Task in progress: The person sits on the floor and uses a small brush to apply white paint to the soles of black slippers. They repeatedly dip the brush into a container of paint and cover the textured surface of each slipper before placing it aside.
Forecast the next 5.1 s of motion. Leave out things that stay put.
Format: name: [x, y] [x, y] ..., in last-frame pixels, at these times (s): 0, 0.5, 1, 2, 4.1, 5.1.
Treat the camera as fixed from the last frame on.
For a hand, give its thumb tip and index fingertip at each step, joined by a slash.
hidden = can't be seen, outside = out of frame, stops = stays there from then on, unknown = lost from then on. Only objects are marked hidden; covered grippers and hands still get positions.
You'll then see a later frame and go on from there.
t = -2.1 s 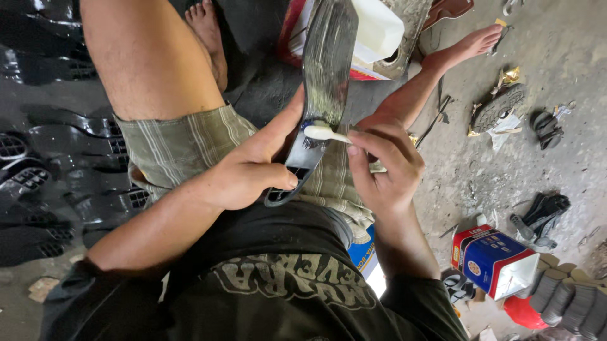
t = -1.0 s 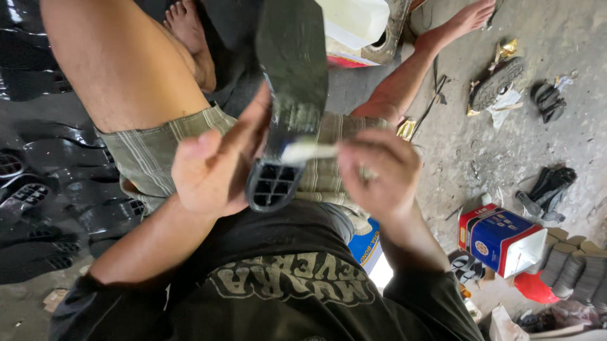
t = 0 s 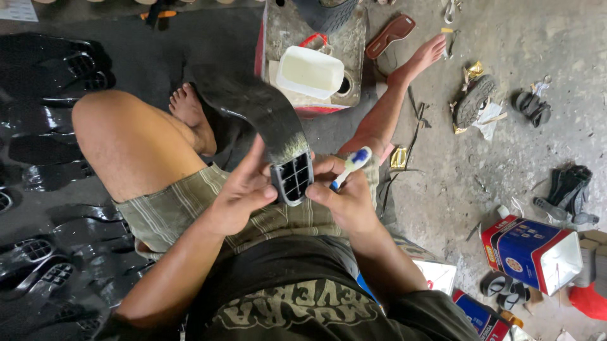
white and blue toothbrush: [348, 169] [332, 77] [330, 101] [324, 162] [333, 112] [375, 41]
black slipper sole: [268, 123] [269, 151] [251, 140] [209, 149] outside hidden
left hand: [274, 193]/[267, 132] [272, 202]/[276, 172] [256, 194]/[258, 161] [258, 200]/[233, 145] outside [154, 171]/[161, 169]
right hand: [312, 191]/[312, 176] [347, 87]/[345, 80] [356, 91]/[359, 88] [329, 164]/[332, 157] [341, 128]/[341, 120] [353, 55]/[362, 48]

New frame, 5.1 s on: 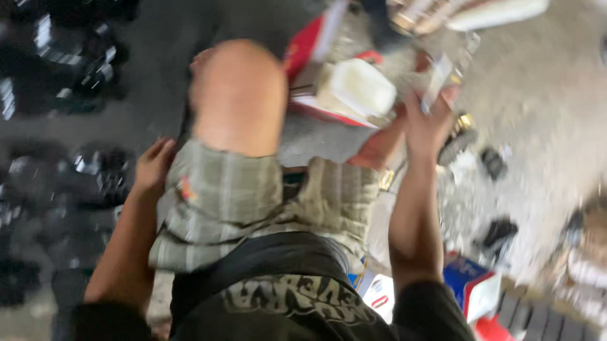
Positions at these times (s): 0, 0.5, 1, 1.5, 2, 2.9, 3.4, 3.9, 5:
white and blue toothbrush: [432, 87] [414, 32] [392, 168] [322, 181] [405, 98] [359, 154] [325, 175] [321, 177] [385, 150]
black slipper sole: [381, 24] [409, 26] [370, 193] [319, 228] [326, 195] [309, 184] [318, 191] [310, 186] [310, 196]
left hand: [173, 133]/[176, 132] [157, 100]/[148, 86] [336, 178]/[359, 166] [313, 229]/[290, 230] [317, 178]/[330, 191] [268, 132]/[314, 126] [269, 139]/[324, 131] [254, 138]/[319, 140] [247, 144]/[323, 152]
right hand: [411, 92]/[417, 88] [404, 43]/[415, 32] [381, 170]/[370, 163] [313, 175]/[318, 174] [405, 120]/[415, 111] [367, 168]/[366, 156] [338, 182]/[338, 174] [339, 180]/[336, 173] [395, 163]/[401, 155]

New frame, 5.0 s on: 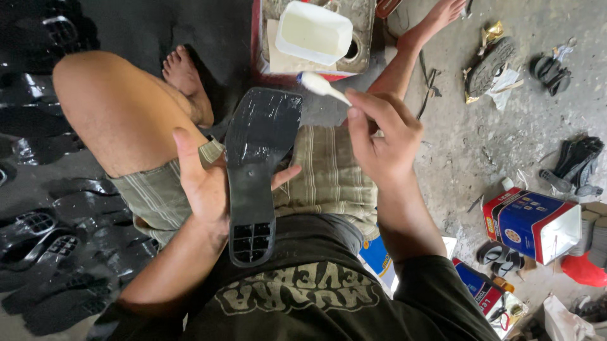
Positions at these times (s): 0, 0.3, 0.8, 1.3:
white and blue toothbrush: [334, 93] [304, 153] [277, 168] [277, 179]
left hand: [171, 134]/[264, 118] [156, 127]/[248, 124] [162, 130]/[254, 103] [150, 126]/[259, 88]
right hand: [353, 105]/[353, 93] [321, 143]/[318, 140] [290, 165]/[285, 157] [297, 175]/[290, 168]

